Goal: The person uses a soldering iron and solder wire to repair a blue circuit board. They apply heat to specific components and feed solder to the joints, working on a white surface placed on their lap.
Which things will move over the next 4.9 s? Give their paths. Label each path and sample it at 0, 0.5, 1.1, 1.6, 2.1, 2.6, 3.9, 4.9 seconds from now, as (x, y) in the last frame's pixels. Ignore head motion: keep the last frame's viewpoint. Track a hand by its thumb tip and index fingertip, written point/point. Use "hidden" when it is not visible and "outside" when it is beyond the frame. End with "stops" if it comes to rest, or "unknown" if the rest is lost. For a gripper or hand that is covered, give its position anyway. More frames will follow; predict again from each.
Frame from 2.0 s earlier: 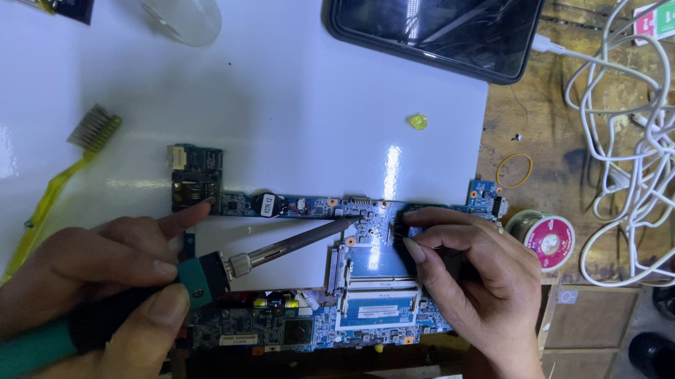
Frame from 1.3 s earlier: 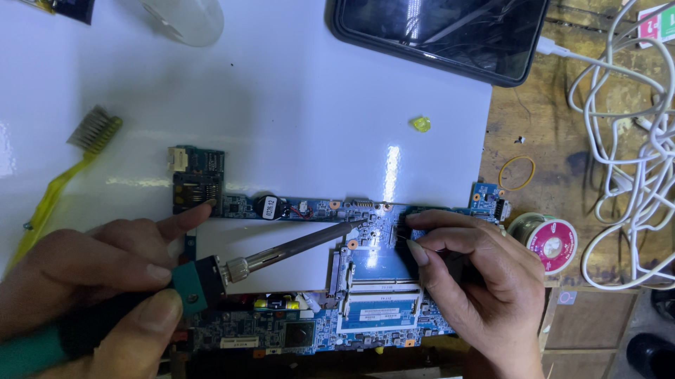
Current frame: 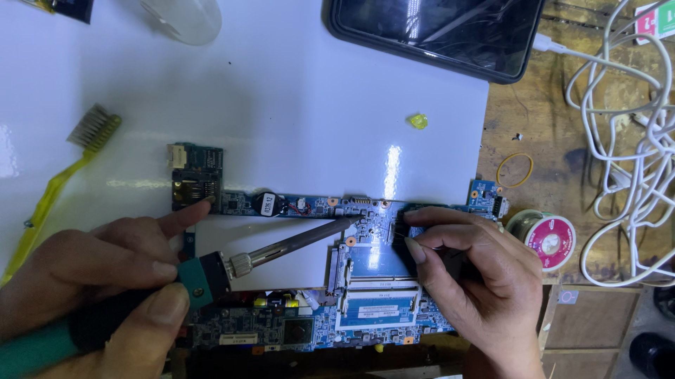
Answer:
left hand: (176, 275)/(145, 253) (151, 288)/(162, 291) (141, 283)/(138, 302) (150, 288)/(161, 290) (173, 287)/(154, 268) (167, 285)/(141, 268) (182, 270)/(160, 266) (179, 265)/(156, 255)

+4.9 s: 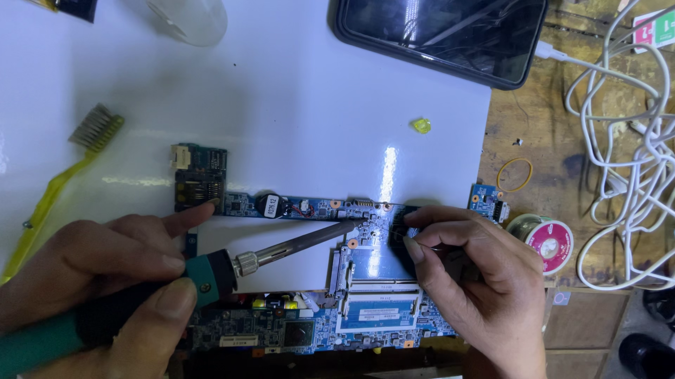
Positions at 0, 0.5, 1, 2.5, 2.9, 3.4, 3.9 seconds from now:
left hand: (187, 268)/(163, 257) (180, 274)/(150, 263) (173, 273)/(148, 265) (177, 274)/(147, 255) (175, 275)/(145, 259) (174, 276)/(142, 254) (176, 269)/(149, 249)

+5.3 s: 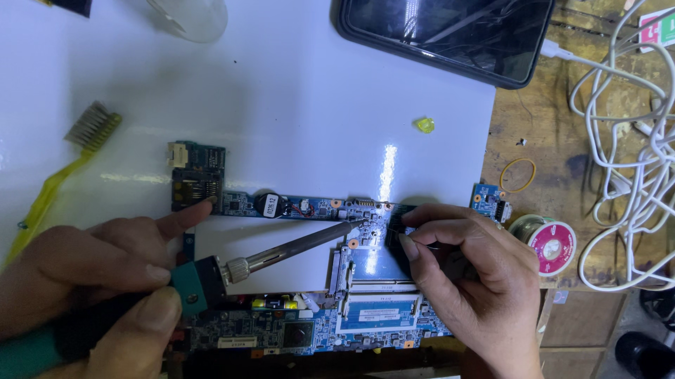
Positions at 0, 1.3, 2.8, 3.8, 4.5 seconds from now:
teal-handled soldering iron: (198, 285) (199, 284) (207, 284) (195, 269) (174, 295)
short piece of solder wire: (412, 238) (413, 240) (413, 239) (415, 237) (421, 267)
left hand: (144, 290)/(149, 273) (165, 292)/(140, 265) (149, 275)/(134, 292) (171, 295)/(149, 282) (114, 302)/(112, 299)
right hand: (412, 248)/(421, 237) (415, 248)/(423, 238) (414, 245)/(424, 238) (412, 243)/(420, 237) (416, 274)/(423, 268)

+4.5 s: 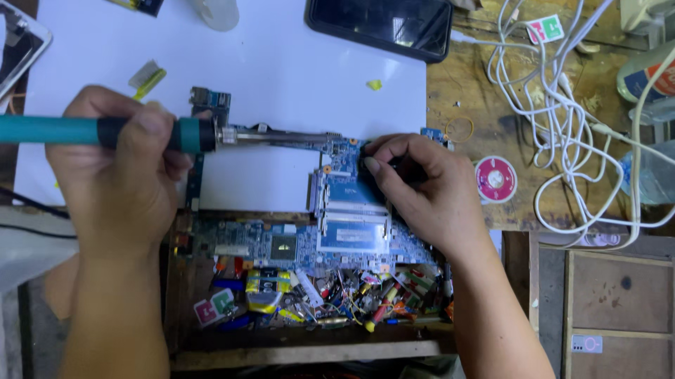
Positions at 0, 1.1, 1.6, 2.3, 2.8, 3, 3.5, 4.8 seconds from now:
teal-handled soldering iron: (190, 135) (182, 119) (194, 114) (210, 121) (211, 129) stops
short piece of solder wire: (378, 161) (409, 156) (401, 152) (398, 161) stops
left hand: (155, 112)/(151, 132) (131, 67)/(132, 107) (148, 70)/(143, 104) (171, 71)/(158, 115) (170, 78)/(155, 117) (172, 80)/(161, 121) stops
right hand: (374, 165)/(380, 164) (406, 159)/(412, 157) (401, 156)/(404, 153) (394, 164)/(403, 163) stops

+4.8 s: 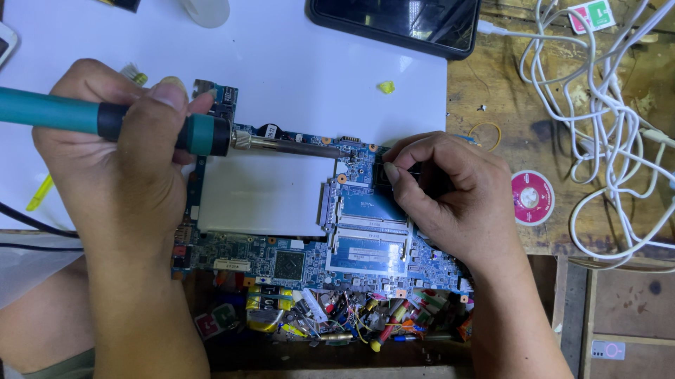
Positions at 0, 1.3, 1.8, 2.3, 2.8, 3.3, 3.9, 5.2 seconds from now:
teal-handled soldering iron: (206, 136) (206, 136) (202, 133) (206, 135) (203, 135) (204, 136) (207, 141) (218, 154)
left hand: (168, 85)/(152, 125) (167, 89)/(152, 117) (160, 85)/(148, 121) (169, 83)/(157, 119) (163, 84)/(147, 120) (167, 86)/(153, 118) (164, 90)/(154, 125) (174, 114)/(156, 145)

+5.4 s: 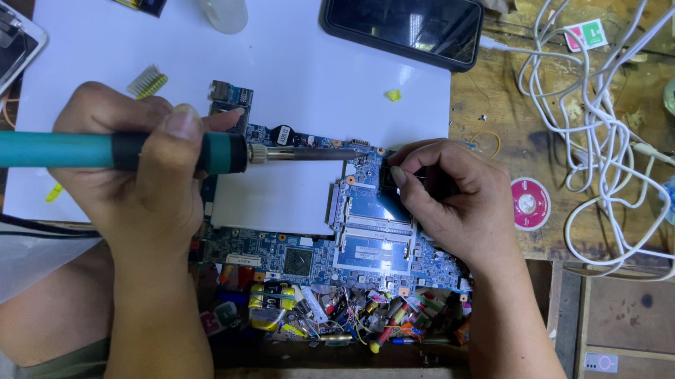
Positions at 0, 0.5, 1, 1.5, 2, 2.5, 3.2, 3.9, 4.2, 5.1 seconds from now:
left hand: (176, 109)/(168, 145) (193, 111)/(175, 136) (194, 112)/(175, 139) (183, 111)/(171, 141) (193, 110)/(177, 136) (181, 105)/(173, 138) (187, 108)/(172, 134) (185, 105)/(171, 137) (192, 108)/(175, 132) (190, 109)/(173, 134)

